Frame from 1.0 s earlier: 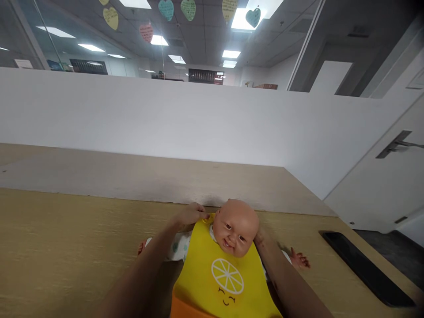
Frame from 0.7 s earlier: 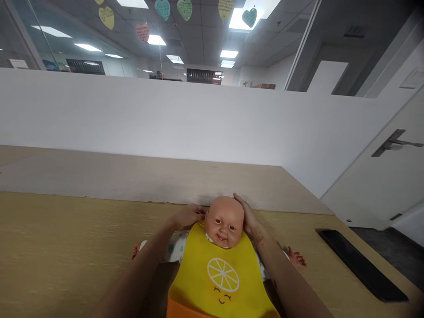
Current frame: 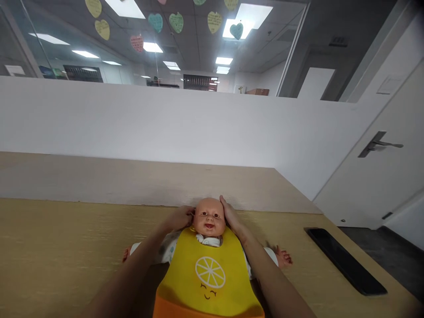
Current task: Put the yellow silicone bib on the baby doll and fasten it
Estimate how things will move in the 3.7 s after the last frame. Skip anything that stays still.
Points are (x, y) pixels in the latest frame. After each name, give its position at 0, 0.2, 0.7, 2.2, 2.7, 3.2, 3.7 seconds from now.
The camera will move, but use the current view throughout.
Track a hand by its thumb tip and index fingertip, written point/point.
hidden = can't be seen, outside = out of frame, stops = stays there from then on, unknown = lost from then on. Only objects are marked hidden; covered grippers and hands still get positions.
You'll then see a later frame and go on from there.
baby doll in white pajamas: (209, 235) (208, 234) (208, 231) (203, 228) (209, 229) stops
left hand: (196, 222)/(200, 222) (192, 219)/(194, 221) (172, 229)/(176, 227) (170, 229)/(170, 231) (176, 230)/(176, 233) (179, 231)/(180, 232) (178, 230)/(182, 229)
right hand: (219, 196)/(213, 206) (219, 196)/(214, 208) (223, 195)/(214, 208) (224, 202)/(220, 215) (224, 204)/(220, 211) (245, 227)/(240, 225) (235, 231)/(232, 232)

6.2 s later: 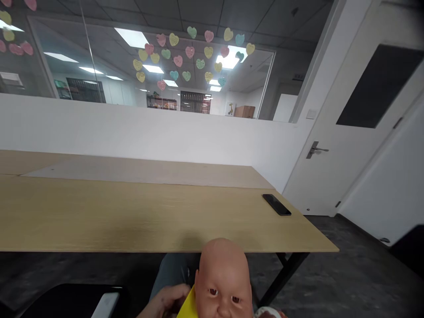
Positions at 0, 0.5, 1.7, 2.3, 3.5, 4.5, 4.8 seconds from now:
baby doll in white pajamas: (224, 296) (213, 283) outside outside outside stops
yellow silicone bib with orange pocket: (189, 307) (195, 314) outside outside stops
left hand: outside/(199, 305) (194, 282)/(199, 265) (202, 303)/(198, 316) (200, 314)/outside (200, 309)/outside (200, 310)/outside (199, 312)/outside

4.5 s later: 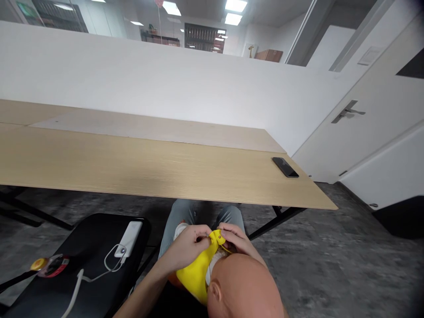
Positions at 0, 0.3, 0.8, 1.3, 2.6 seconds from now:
yellow silicone bib with orange pocket: (197, 272) (198, 272) (197, 273) (197, 272) (188, 275)
left hand: (209, 242)/(215, 248) (208, 243)/(214, 249) (215, 237)/(211, 246) (211, 240)/(211, 246) (201, 265)/(201, 257)
right hand: (220, 232)/(224, 241) (220, 248)/(222, 242) (215, 235)/(219, 242) (216, 236)/(219, 242) (227, 216)/(222, 223)

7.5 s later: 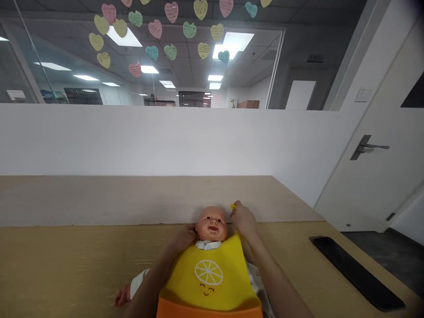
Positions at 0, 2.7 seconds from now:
baby doll in white pajamas: (211, 238) (224, 271)
yellow silicone bib with orange pocket: (209, 281) (201, 306)
left hand: (196, 238)/(201, 238) (208, 231)/(210, 223)
right hand: (236, 213)/(233, 210) (217, 219)/(218, 225)

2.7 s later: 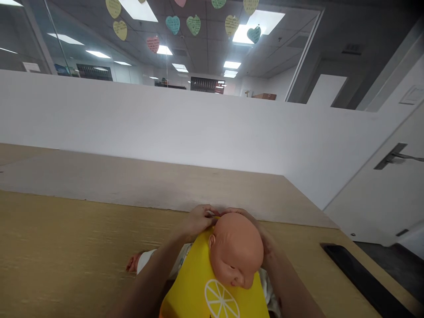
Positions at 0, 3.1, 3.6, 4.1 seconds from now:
baby doll in white pajamas: (233, 265) (242, 281) stops
yellow silicone bib with orange pocket: (209, 295) (202, 302) stops
left hand: (219, 224)/(220, 216) (218, 236)/(223, 220) (213, 236)/(223, 217) (216, 235)/(214, 234)

